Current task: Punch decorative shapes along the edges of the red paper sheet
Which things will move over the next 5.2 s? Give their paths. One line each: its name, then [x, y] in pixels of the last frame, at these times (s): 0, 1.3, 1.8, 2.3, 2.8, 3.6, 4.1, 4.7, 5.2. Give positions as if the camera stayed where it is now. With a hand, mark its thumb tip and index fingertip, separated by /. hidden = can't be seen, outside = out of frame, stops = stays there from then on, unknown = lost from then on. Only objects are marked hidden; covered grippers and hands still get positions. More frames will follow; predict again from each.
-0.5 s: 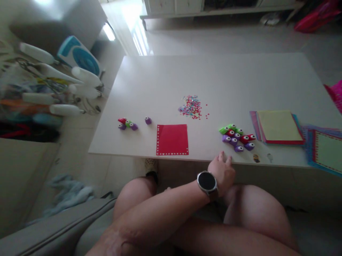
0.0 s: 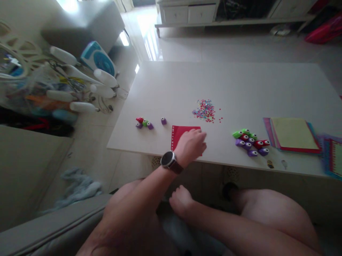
purple craft punch: [150, 126] [157, 127] [161, 130] [186, 130] [206, 139] [211, 141] [210, 149] [208, 150] [207, 151]
left hand: [201, 142]/[201, 144] [154, 131]/[156, 124] [161, 133]/[161, 131] [189, 132]/[186, 133] [209, 137]/[204, 141] [201, 153]/[195, 149] [196, 158]/[195, 158] stops
right hand: [173, 208]/[172, 205] [177, 199]/[176, 199] [180, 200]/[178, 200] [193, 150]/[192, 150] [203, 143]/[205, 137] [212, 144]/[206, 142] [211, 151]/[207, 150] [205, 154]/[206, 152] [204, 154]/[204, 153]

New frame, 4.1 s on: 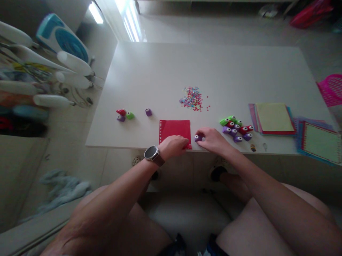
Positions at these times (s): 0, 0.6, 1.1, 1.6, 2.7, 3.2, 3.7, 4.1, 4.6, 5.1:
purple craft punch: [198, 138] [196, 139] [195, 141] [194, 141] [191, 140] [191, 140] [192, 140] [192, 140] [196, 135] [209, 132]
left hand: [184, 148]/[184, 149] [184, 147]/[185, 149] [185, 147]/[185, 149] [183, 146]/[180, 143] [186, 141]/[180, 143] [191, 138]/[181, 142] [194, 139]/[181, 142] [193, 139]/[181, 141] [189, 137]/[181, 140] [182, 139]/[181, 140]
right hand: [199, 140]/[195, 140] [194, 143]/[194, 141] [192, 144]/[192, 143] [192, 141]/[193, 142] [190, 139]/[190, 140] [190, 140]/[190, 141] [190, 140]/[190, 141] [190, 140]/[191, 140] [196, 135]/[196, 135] [211, 132]/[206, 132]

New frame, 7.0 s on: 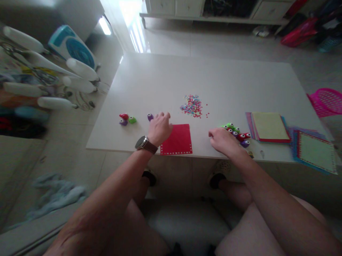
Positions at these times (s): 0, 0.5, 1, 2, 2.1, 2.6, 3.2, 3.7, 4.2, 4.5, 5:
purple craft punch: [150, 117] hidden hidden [199, 139] [199, 139] [199, 143] stops
left hand: [169, 124]/[170, 120] [151, 125]/[157, 121] [171, 125]/[174, 114] [177, 139]/[181, 125] [177, 140]/[180, 126] [175, 144]/[177, 128] [172, 133]/[177, 130] [173, 133]/[179, 128] stops
right hand: [214, 138]/[209, 138] [207, 138]/[205, 139] [201, 137]/[199, 134] [200, 142]/[195, 141] [202, 143]/[196, 142] [200, 146]/[195, 146] [200, 147]/[194, 145] [198, 145]/[194, 144] [197, 145]/[193, 145] [196, 145]/[194, 145] [199, 144]/[195, 144]

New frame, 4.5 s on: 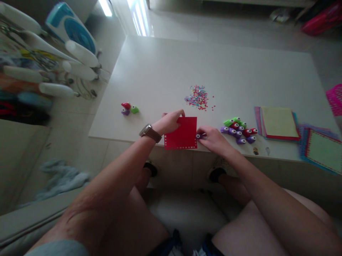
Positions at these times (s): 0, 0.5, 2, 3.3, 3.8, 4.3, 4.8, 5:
purple craft punch: [200, 136] [201, 135] [198, 135] [198, 136] [198, 135] [204, 131] [217, 132] [218, 132]
left hand: [176, 124]/[183, 118] [176, 124]/[183, 118] [185, 133]/[184, 128] [196, 138]/[185, 133] [199, 136]/[185, 132] [186, 138]/[184, 133] stops
right hand: [199, 138]/[197, 138] [202, 137]/[198, 137] [196, 136]/[195, 135] [195, 136]/[195, 137] [193, 137]/[195, 136] [202, 133]/[200, 128] [220, 131]/[216, 132] [213, 132]/[207, 130]

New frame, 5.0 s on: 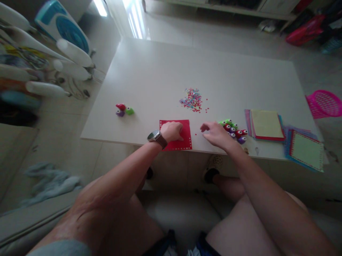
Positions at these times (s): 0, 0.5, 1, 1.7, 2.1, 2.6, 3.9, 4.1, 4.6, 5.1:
red craft punch: [121, 107] [121, 107] [121, 107] [128, 107] [131, 106] [135, 106] [205, 123] [203, 123] [199, 133] [201, 134]
left hand: [182, 139]/[178, 135] [182, 139]/[179, 134] [180, 132]/[178, 130] [136, 107]/[127, 103] [130, 108]/[129, 108] [136, 110]/[138, 109] [195, 129]/[199, 121] [193, 138]/[193, 127] [182, 149]/[188, 143] [186, 145]/[190, 147]
right hand: [207, 134]/[201, 132] [203, 130]/[199, 121] [189, 142]/[187, 143] [170, 163]/[168, 163] [162, 175]/[160, 174] [164, 175]/[162, 174] [191, 126]/[195, 123] [194, 127]/[197, 123] [198, 135]/[193, 133] [202, 137]/[195, 135]

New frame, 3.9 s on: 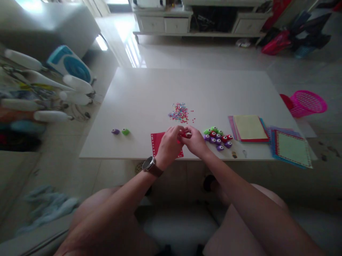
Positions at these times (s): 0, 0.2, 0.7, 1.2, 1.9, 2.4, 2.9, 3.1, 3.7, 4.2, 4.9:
red craft punch: [185, 134] [186, 133] [185, 142] [187, 143] [186, 144] [185, 145] [186, 145] [185, 146] [184, 146] [185, 145] [185, 142]
left hand: [181, 139]/[183, 132] [181, 148]/[180, 138] [173, 159]/[178, 153] [176, 155]/[180, 156] [179, 154]/[181, 155] [179, 157]/[181, 156] [174, 154]/[179, 151] [174, 154]/[179, 151] [173, 155]/[181, 148] [173, 154]/[184, 145] [173, 154]/[185, 146]
right hand: [176, 137]/[180, 134] [181, 138]/[183, 133] [186, 144]/[182, 143] [190, 146]/[185, 144] [187, 146]/[184, 144] [187, 148]/[183, 146] [186, 145]/[186, 145] stops

